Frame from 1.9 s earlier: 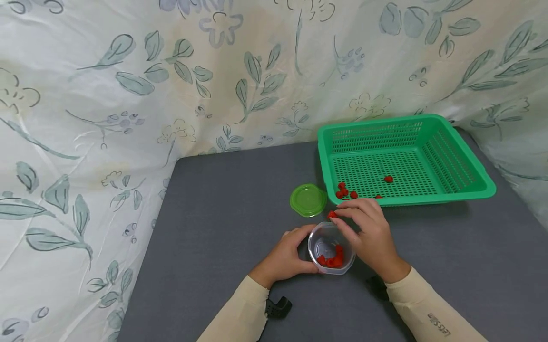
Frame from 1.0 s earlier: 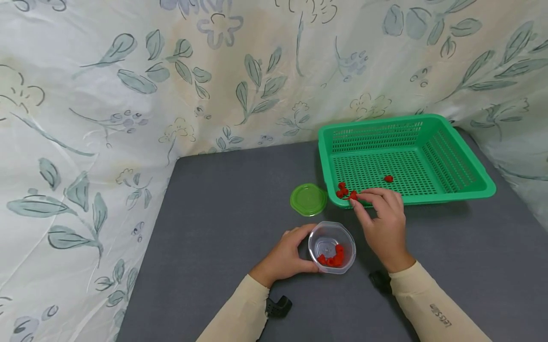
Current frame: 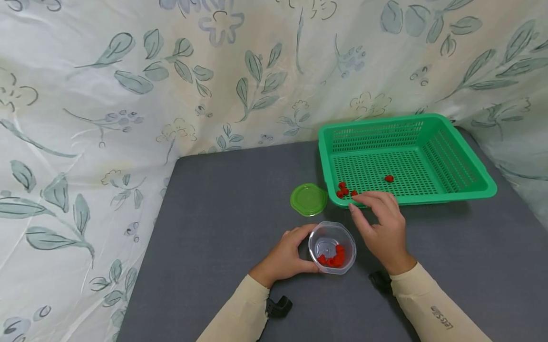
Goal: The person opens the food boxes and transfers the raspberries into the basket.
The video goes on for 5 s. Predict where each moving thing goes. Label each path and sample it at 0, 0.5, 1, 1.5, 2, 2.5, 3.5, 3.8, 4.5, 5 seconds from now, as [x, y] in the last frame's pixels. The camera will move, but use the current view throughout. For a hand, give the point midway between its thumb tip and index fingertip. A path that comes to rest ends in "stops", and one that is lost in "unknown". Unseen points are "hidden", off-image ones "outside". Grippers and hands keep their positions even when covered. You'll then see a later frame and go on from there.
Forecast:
red raspberry: [322, 259] [322, 259] [322, 259] [322, 259] [322, 259] [322, 259] [322, 260] [322, 261] [319, 249] [319, 241]
right hand: [354, 204] [336, 225] [328, 244] [328, 259] [330, 261] [325, 264] [327, 262] [326, 262] [324, 252] [322, 245]

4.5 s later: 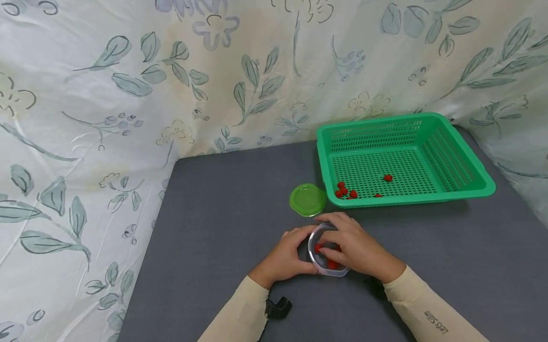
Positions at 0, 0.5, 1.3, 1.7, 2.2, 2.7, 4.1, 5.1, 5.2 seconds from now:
red raspberry: [318, 248] [317, 240] [329, 218] [343, 203] [352, 196] [353, 195] hidden hidden hidden
right hand: [323, 252] [321, 245] [334, 221] [348, 206] [358, 200] [359, 200] [328, 233] [331, 256] [331, 258]

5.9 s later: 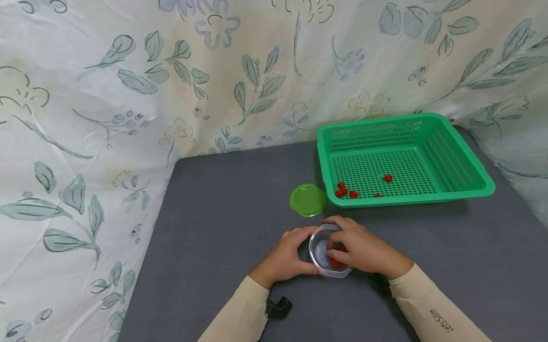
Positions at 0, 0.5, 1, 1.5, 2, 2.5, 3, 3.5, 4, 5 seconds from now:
red raspberry: hidden [330, 254] [329, 247] [327, 241] [324, 233] [329, 221] [339, 209] [351, 200] [355, 195] [349, 194]
right hand: [331, 258] [333, 259] [330, 256] [327, 249] [325, 239] [330, 225] [340, 212] [352, 202] [357, 197] [358, 196]

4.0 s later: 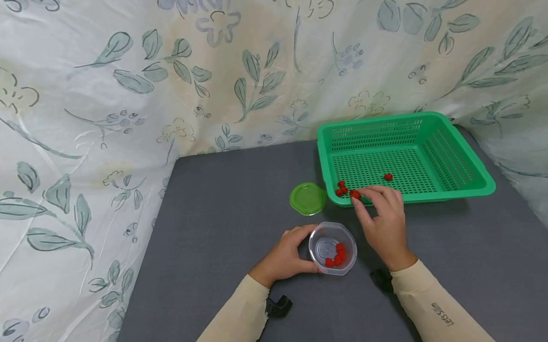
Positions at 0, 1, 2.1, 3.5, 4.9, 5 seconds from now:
right hand: [358, 197] [358, 196] [328, 234] [334, 251] [337, 248] [338, 246]

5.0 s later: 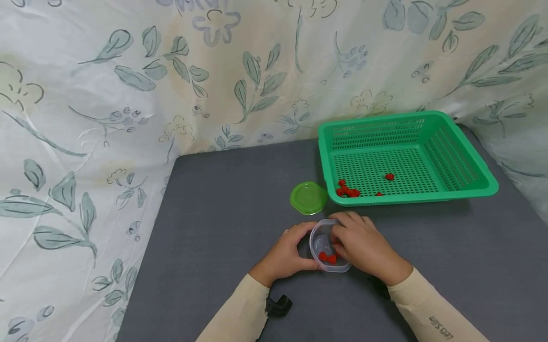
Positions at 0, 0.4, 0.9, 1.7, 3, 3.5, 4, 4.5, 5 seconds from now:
red raspberry: [336, 242] [337, 241] [337, 241] [331, 231] [351, 195] [358, 195] hidden hidden hidden
right hand: [338, 246] [339, 248] [338, 249] [330, 235] [356, 201] [363, 195] [364, 195] [351, 206] [334, 228]

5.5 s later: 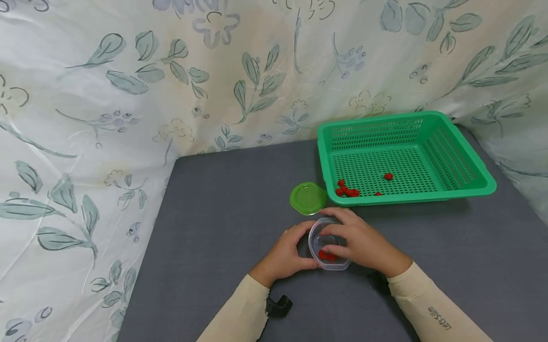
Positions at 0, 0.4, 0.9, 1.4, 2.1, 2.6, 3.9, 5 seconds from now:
red raspberry: [322, 255] [322, 255] [323, 246] [321, 238] [328, 218] [338, 205] hidden [373, 191]
right hand: [325, 246] [326, 255] [327, 250] [324, 243] [331, 222] [342, 209] [360, 194] [332, 221]

